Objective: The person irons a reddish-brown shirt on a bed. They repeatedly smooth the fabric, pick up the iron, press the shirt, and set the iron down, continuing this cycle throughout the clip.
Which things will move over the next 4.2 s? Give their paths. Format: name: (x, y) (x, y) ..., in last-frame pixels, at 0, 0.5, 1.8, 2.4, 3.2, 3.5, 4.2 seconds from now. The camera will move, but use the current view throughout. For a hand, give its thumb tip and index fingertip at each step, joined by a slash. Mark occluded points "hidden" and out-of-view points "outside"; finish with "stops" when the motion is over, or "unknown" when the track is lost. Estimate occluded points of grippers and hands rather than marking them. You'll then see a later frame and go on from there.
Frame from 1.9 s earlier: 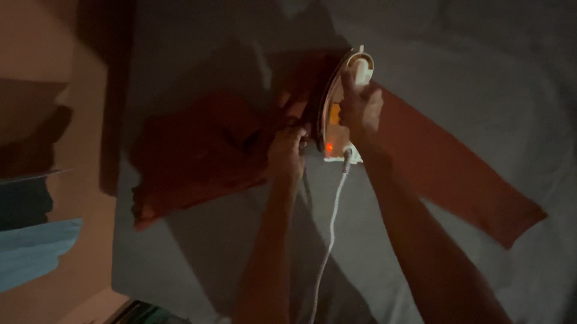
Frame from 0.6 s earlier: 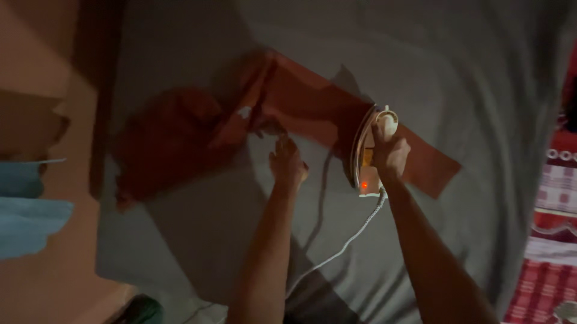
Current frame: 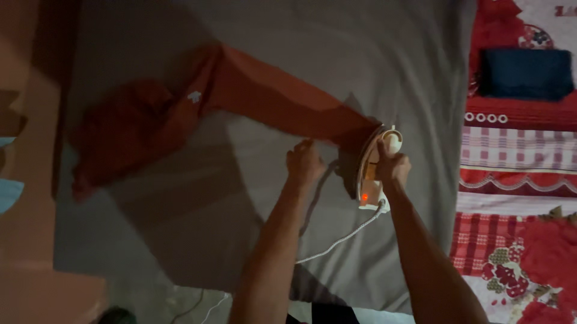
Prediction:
white and chrome clothes iron: (377, 169) (366, 166) outside outside outside outside outside
left hand: (316, 158)/(312, 144) (344, 147)/(337, 151) outside unknown
right hand: (379, 140)/(383, 161) (365, 142)/(363, 155) outside outside unknown

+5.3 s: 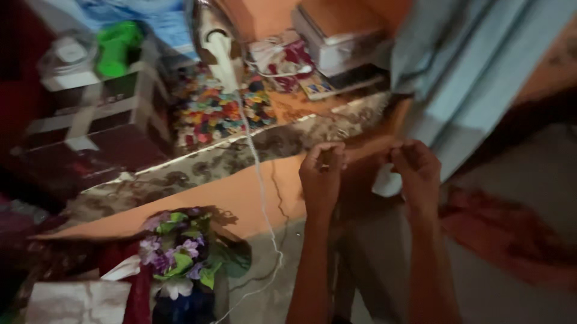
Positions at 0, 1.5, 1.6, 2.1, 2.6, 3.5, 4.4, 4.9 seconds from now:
reddish-brown shirt: (509, 238) (509, 238) (509, 238) (509, 238) (505, 251) (490, 222) outside outside
left hand: (339, 147)/(341, 146) outside outside outside outside outside outside outside
right hand: (396, 148)/(392, 144) outside outside outside outside outside outside outside

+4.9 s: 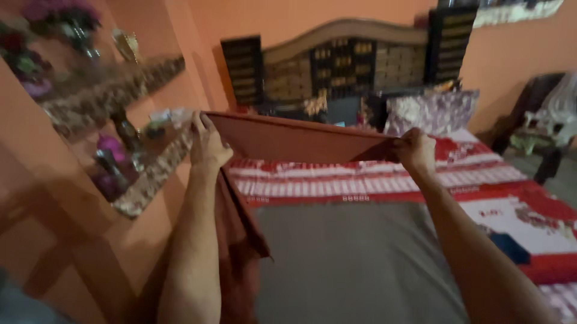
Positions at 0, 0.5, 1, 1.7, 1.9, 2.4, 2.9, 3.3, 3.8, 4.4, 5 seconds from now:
reddish-brown shirt: (236, 167) (235, 146) (239, 108) (275, 163) (279, 178) (294, 198) (308, 207) (306, 223) (306, 229) (310, 213) (310, 213)
left hand: (227, 143)/(199, 114) (225, 121)/(184, 102) (233, 96)/(193, 79) (279, 192)/(265, 186) (288, 220)/(276, 214) (278, 272)/(274, 258) (277, 311)/(267, 311) (299, 284)/(288, 280) (299, 295)/(277, 293) (350, 296)/(353, 284) (338, 267)/(326, 250)
right hand: (396, 141)/(402, 142) (396, 111)/(400, 114) (376, 93)/(382, 88) (411, 182)/(413, 181) (420, 212)/(424, 208) (430, 278)/(424, 258) (430, 297)/(431, 287) (414, 294)/(412, 286) (404, 290)/(398, 276) (381, 293)/(375, 281) (391, 278)/(401, 262)

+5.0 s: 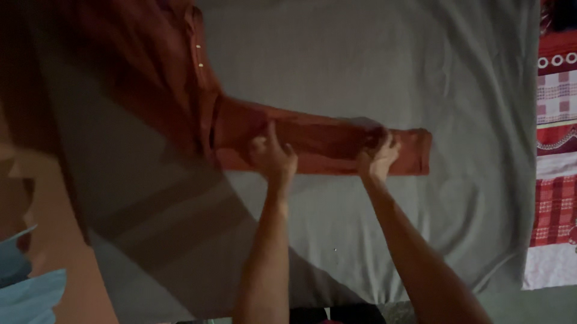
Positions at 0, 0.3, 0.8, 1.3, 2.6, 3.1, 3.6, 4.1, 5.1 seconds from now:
left hand: (289, 147)/(272, 124) (297, 145)/(293, 122) (326, 157)/(326, 143) (315, 149)/(313, 132) (223, 121)/(194, 95) (241, 110)/(213, 87) (315, 111)/(292, 82) (298, 121)/(277, 97) (215, 165)/(209, 157)
right hand: (360, 145)/(378, 125) (349, 153)/(355, 131) (379, 149)/(395, 135) (348, 153)/(356, 132) (263, 135)/(268, 100) (328, 109)/(347, 78) (387, 104)/(422, 84) (368, 121)/(389, 95) (378, 166)/(402, 147)

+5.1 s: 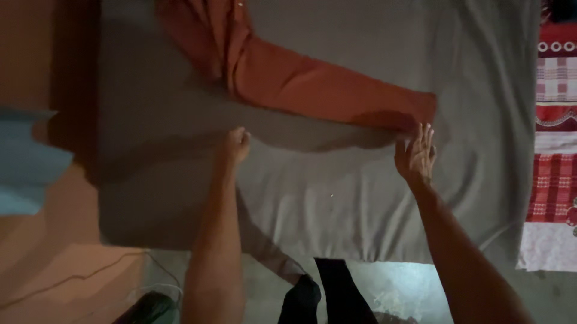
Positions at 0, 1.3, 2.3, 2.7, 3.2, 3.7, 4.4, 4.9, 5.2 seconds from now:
left hand: (248, 131)/(242, 126) outside outside outside outside outside unknown
right hand: (399, 140)/(422, 125) outside outside outside outside outside outside outside outside

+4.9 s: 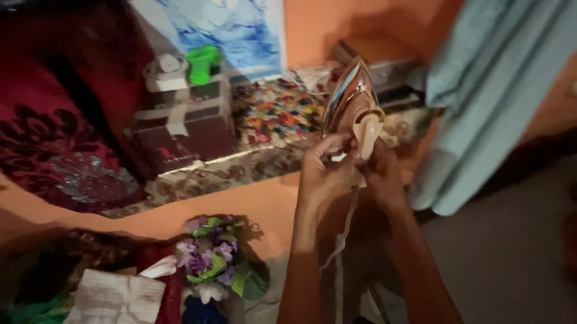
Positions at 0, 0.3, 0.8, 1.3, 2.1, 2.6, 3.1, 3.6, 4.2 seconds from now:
white and chrome clothes iron: (355, 121) (426, 163) outside outside outside outside outside outside outside
reddish-brown shirt: outside outside outside outside outside outside (576, 271) outside outside
left hand: (357, 153)/(353, 139) (438, 202)/(432, 184) outside outside outside outside (546, 290)/(550, 273) (541, 286)/(550, 279) (539, 299)/(545, 279)
right hand: (355, 161)/(355, 144) (429, 208)/(431, 185) outside outside outside outside outside outside outside

